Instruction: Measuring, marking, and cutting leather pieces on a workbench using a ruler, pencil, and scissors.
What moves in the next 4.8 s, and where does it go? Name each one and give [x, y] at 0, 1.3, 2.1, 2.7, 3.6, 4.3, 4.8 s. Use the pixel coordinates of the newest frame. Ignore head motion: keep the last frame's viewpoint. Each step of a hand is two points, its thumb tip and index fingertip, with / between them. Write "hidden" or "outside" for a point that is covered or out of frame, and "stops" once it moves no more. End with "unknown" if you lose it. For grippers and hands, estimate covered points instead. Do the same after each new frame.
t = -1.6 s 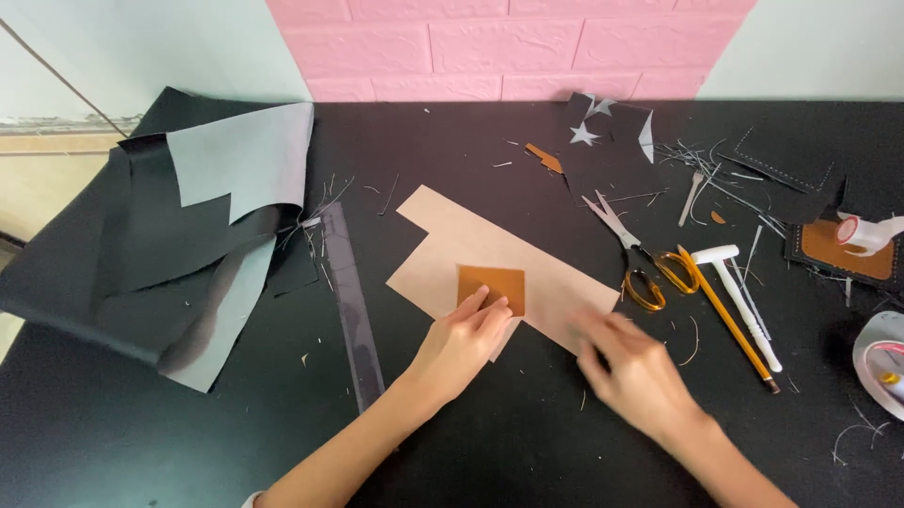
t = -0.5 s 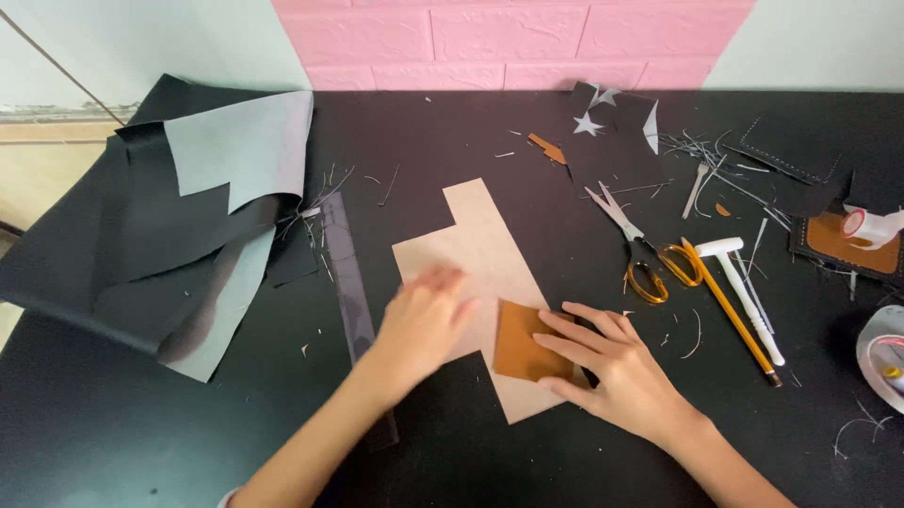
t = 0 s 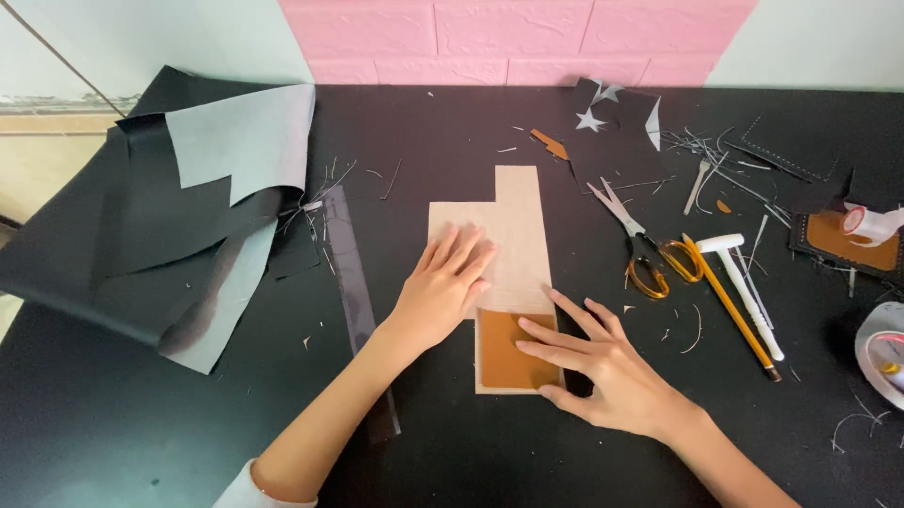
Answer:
yellow pencil: [730, 306] [730, 306] [730, 306] [730, 306] [731, 307] [715, 287] [743, 262]
left hand: [484, 284]/[494, 249] [481, 367]/[489, 318] [480, 356]/[482, 286] [453, 315]/[469, 303] [557, 439]/[556, 434] [538, 414]/[534, 364] [535, 409]/[531, 365]
right hand: [541, 392]/[517, 341] [551, 395]/[534, 315] [555, 396]/[551, 297] [563, 373]/[569, 285] [661, 281]/[675, 264] [712, 301]/[731, 304] [754, 287]/[767, 284]

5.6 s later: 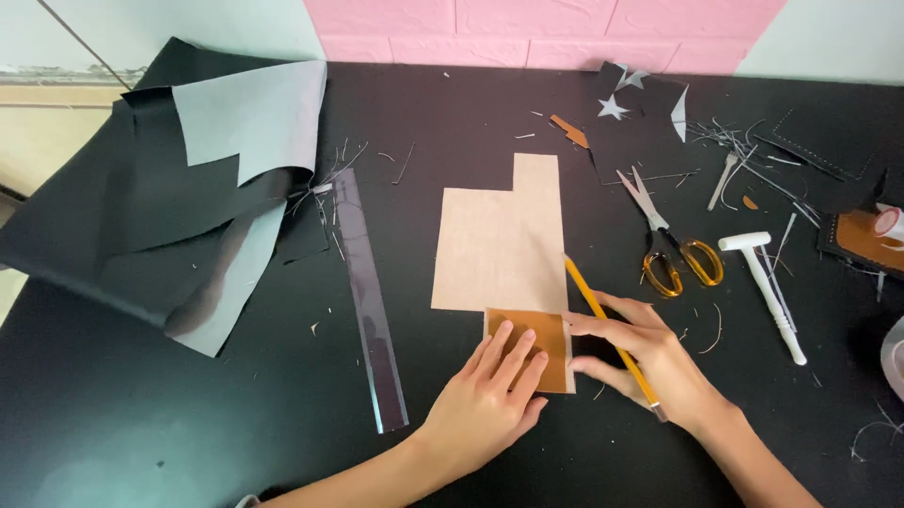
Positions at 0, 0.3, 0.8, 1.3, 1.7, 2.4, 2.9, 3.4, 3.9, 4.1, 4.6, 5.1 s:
yellow pencil: [614, 336] [620, 328] [605, 339] [605, 339] [607, 342] [605, 342] [606, 341] [653, 312] [583, 270] [580, 280] [577, 281] [584, 277]
left hand: [541, 402]/[541, 359] [540, 397]/[540, 360] [516, 381]/[528, 351] [498, 380]/[491, 363] [513, 386]/[524, 352] [498, 371]/[517, 356] [501, 382]/[525, 364] [517, 381]/[545, 355] stops
right hand: [580, 369]/[566, 327] [594, 347]/[576, 313] [566, 387]/[562, 332] [565, 386]/[562, 335] [565, 386]/[563, 334] [563, 386]/[559, 331] [566, 388]/[560, 332] [633, 315]/[607, 273] [554, 279]/[534, 291] [540, 286]/[527, 297] [543, 285]/[527, 295] [547, 288]/[537, 290]

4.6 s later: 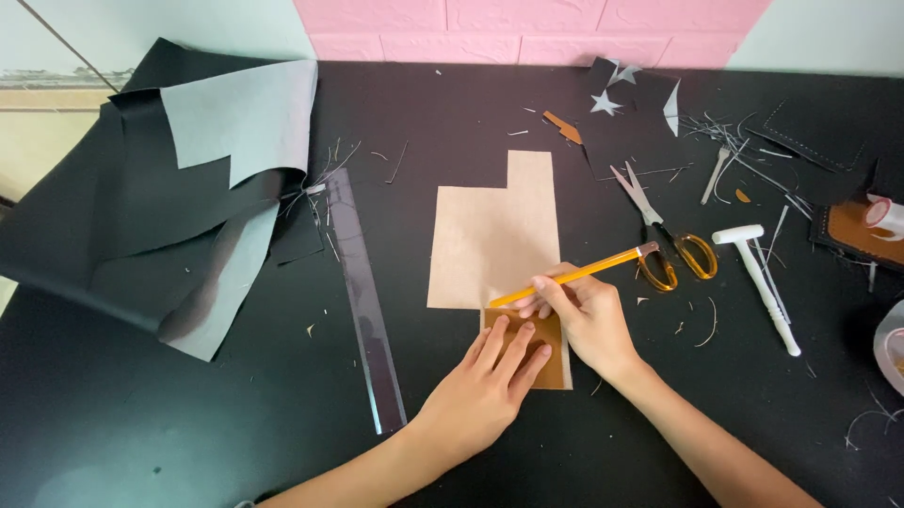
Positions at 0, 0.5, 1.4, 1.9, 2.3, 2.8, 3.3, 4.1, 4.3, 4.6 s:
yellow pencil: [572, 277] [579, 272] [613, 274] [637, 282] [612, 286] [543, 281] [539, 284] [583, 281] [605, 285] [635, 287]
right hand: [538, 281]/[523, 291] [542, 284]/[533, 286] [573, 287]/[570, 289] [595, 292]/[592, 294] [573, 299]/[577, 298] [514, 297]/[513, 288] [506, 301]/[506, 292] [547, 293]/[556, 301] [567, 293]/[569, 299] [593, 294]/[597, 303]

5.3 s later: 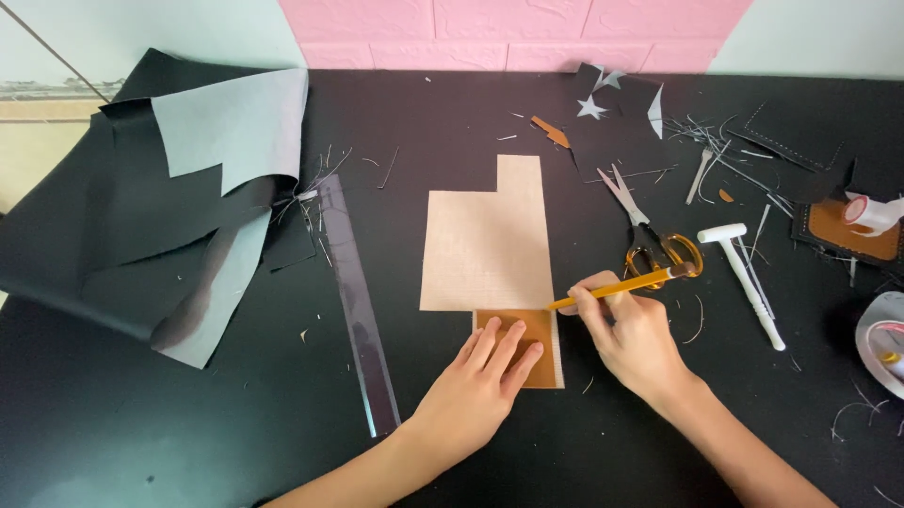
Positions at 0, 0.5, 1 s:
yellow pencil: [620, 288] [649, 296] [605, 288]
left hand: [504, 382]/[536, 345] [503, 387]/[536, 348] [527, 377]/[520, 371]
right hand: [579, 295]/[582, 298] [608, 294]/[600, 295] [646, 285]/[599, 247]

